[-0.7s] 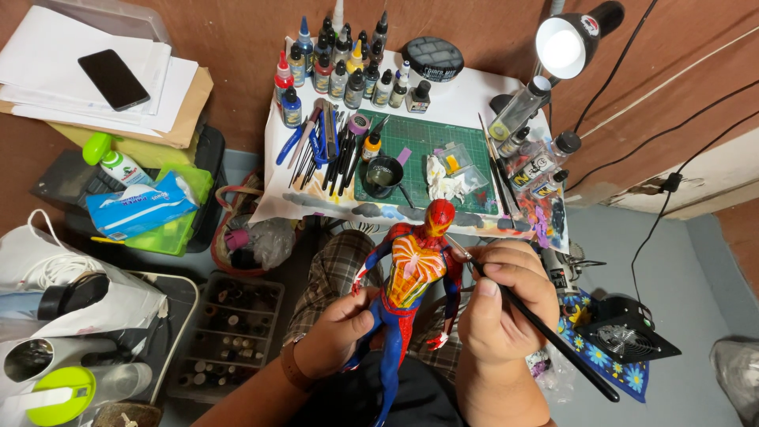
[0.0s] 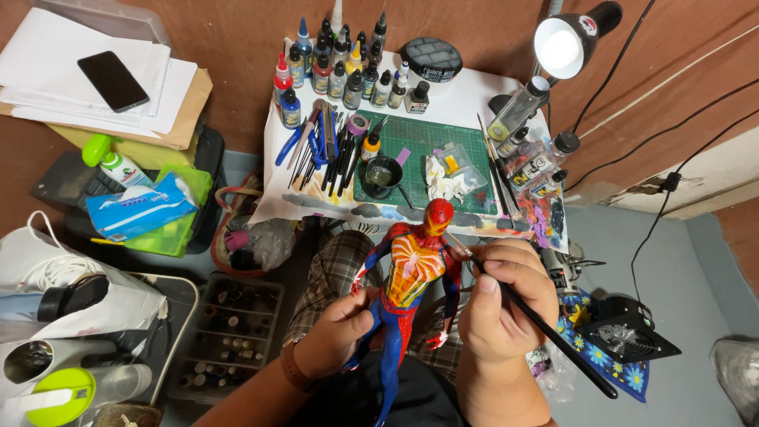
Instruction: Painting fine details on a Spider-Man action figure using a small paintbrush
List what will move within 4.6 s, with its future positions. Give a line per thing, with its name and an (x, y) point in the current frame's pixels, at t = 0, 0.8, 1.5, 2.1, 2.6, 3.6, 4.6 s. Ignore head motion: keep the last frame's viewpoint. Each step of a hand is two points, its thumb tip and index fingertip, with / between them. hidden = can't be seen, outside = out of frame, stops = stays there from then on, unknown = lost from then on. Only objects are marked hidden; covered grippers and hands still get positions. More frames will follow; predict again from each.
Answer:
Spider-Man action figure: (406, 288) (386, 274) (394, 282) stops
black fine paintbrush: (533, 317) (479, 196) (511, 310) (494, 312) stops
left hand: (373, 315)/(390, 304) (360, 305)/(373, 301) (367, 312)/(389, 298) (370, 314)/(392, 302) stops
right hand: (489, 276)/(492, 271) (457, 190)/(455, 190) (483, 279)/(491, 274) (464, 274)/(471, 273) (462, 271)/(471, 269) stops

